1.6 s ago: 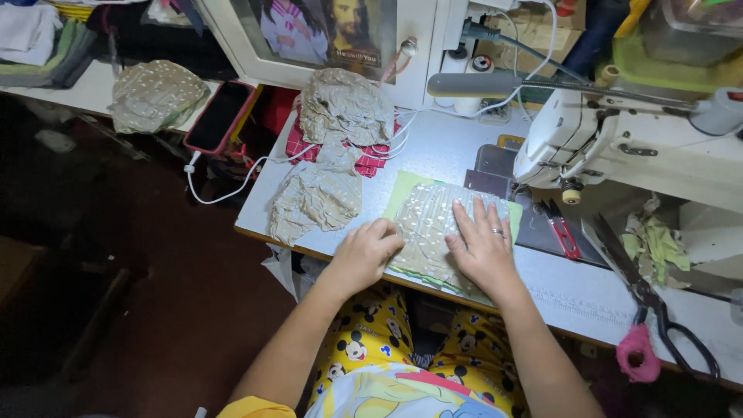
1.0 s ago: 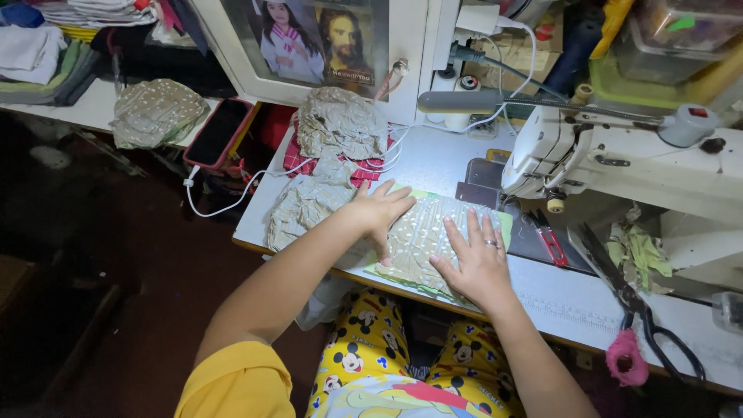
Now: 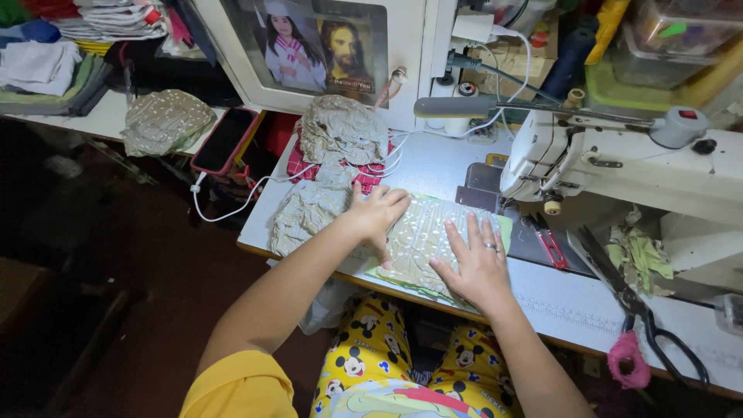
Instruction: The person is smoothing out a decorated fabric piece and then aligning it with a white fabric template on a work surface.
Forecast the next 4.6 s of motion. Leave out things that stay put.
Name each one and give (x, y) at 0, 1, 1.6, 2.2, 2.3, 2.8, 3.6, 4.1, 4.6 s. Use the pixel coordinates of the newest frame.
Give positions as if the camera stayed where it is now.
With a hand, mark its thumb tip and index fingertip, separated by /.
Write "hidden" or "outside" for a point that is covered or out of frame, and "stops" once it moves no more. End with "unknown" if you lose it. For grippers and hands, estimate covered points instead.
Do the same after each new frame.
dotted beige fabric on green backing: (437, 245) (440, 248) (440, 250) (442, 251) (441, 250) (440, 249) (436, 251) (437, 255) (450, 264)
left hand: (390, 272)/(408, 201) (389, 273)/(404, 201) (389, 274)/(406, 201) (388, 275)/(408, 202) (387, 275)/(407, 202) (388, 274)/(408, 202) (385, 274)/(407, 202) (388, 276)/(405, 201) (384, 265)/(427, 205)
right hand: (431, 261)/(448, 225) (480, 308)/(473, 303) (490, 302)/(493, 301) (490, 311)/(496, 316) (487, 313)/(495, 314) (455, 290)/(459, 260) (436, 251)/(449, 217) (408, 236)/(407, 208) (419, 239)/(428, 214)

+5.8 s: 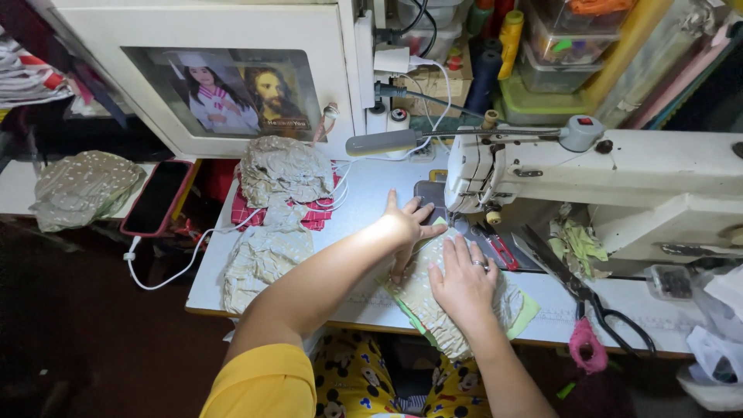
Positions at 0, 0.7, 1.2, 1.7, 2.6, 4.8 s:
dotted beige fabric on green backing: (455, 290) (453, 285) (447, 283) (446, 283) (448, 281) (444, 275)
left hand: (394, 264)/(443, 228) (393, 247)/(444, 214) (388, 240)/(443, 212) (392, 240)/(442, 211) (387, 260)/(391, 204) (477, 295)/(458, 247)
right hand: (432, 266)/(448, 241) (425, 248)/(442, 227) (421, 243)/(435, 224) (421, 242)/(436, 223) (405, 261)/(407, 246) unknown

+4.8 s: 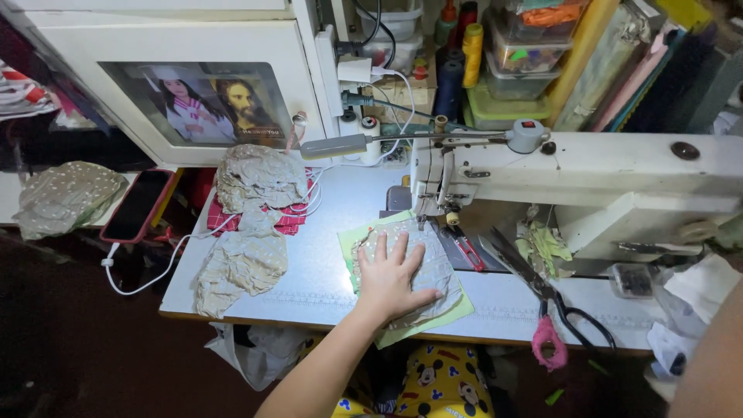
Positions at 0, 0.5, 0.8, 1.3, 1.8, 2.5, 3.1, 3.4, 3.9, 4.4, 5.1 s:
dotted beige fabric on green backing: (406, 275) (406, 274) (404, 274) (400, 277) (400, 276) (398, 270) (390, 260) (387, 259) (386, 258) (385, 259) (384, 250)
left hand: (436, 294)/(421, 247) (434, 296)/(422, 248) (431, 296)/(422, 248) (435, 299)/(424, 248) (429, 301)/(423, 251) (418, 297)/(420, 250) (405, 294)/(414, 246) (404, 293)/(415, 248) (403, 291)/(413, 247) (403, 290)/(413, 245) (405, 281)/(410, 238)

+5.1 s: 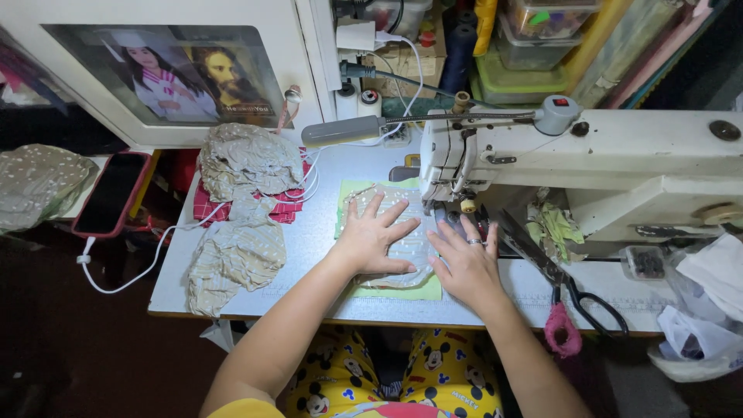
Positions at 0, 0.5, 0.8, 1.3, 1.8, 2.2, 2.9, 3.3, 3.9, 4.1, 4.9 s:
dotted beige fabric on green backing: (388, 237) (389, 232) (388, 225) (386, 218) (384, 218) stops
left hand: (412, 270)/(415, 223) (412, 261)/(413, 216) (411, 252)/(411, 207) (416, 242)/(410, 200) (416, 245)/(418, 202) (413, 251)/(417, 206) (412, 253)/(416, 209) (411, 254)/(417, 213) (413, 247)/(415, 208) (416, 243)/(413, 205) (430, 227)/(403, 199)
right hand: (431, 259)/(430, 237) (433, 248)/(431, 230) (435, 239)/(430, 225) (438, 232)/(432, 219) (424, 254)/(418, 243) (435, 268)/(427, 256) (439, 260)/(430, 249) (435, 262)/(425, 249) (436, 255)/(428, 243) (439, 250)/(429, 237) (451, 221)/(438, 209)

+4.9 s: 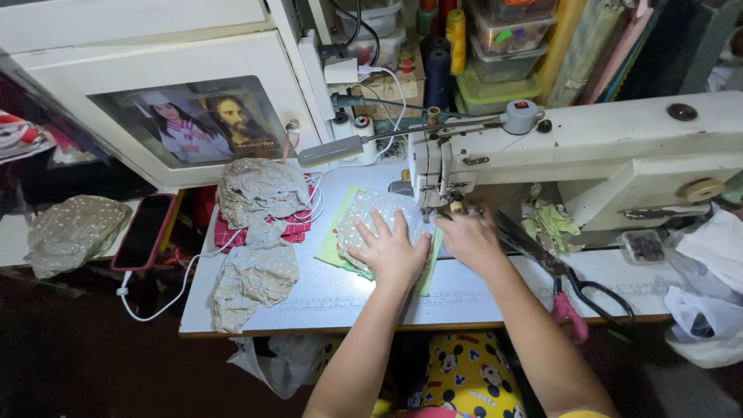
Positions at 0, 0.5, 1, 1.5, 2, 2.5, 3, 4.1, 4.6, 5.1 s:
left hand: (425, 236)/(398, 213) (418, 247)/(404, 220) (426, 269)/(416, 263) (416, 256)/(410, 261) (425, 265)/(416, 265) (427, 273)/(422, 273) (422, 278)/(419, 265) (410, 256)/(406, 262) (410, 252)/(406, 261) (421, 267)/(412, 269)
right hand: (448, 230)/(434, 220) (437, 261)/(431, 248) (434, 262)/(432, 255) (434, 262)/(433, 249) (434, 259)/(431, 243) (439, 258)/(431, 248) (442, 243)/(436, 234) (437, 246)/(434, 235) (435, 249)/(431, 241) (433, 254)/(430, 254)

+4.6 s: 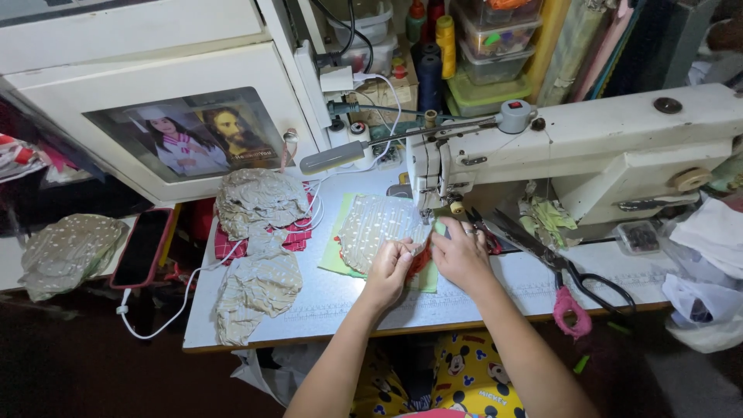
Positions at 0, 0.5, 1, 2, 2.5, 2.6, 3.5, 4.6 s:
left hand: (412, 252)/(409, 261) (424, 266)/(415, 269) (424, 266)/(416, 268) (417, 268)/(424, 249) (418, 267)/(424, 248) (419, 266)/(424, 247) (426, 244)/(419, 221) (420, 232)/(414, 212)
right hand: (436, 248)/(432, 240) (434, 252)/(431, 253) (430, 262)/(426, 255) (430, 276)/(420, 267) (430, 274)/(423, 267) (430, 273)/(424, 266) (444, 243)/(434, 236) (432, 245)/(432, 245)

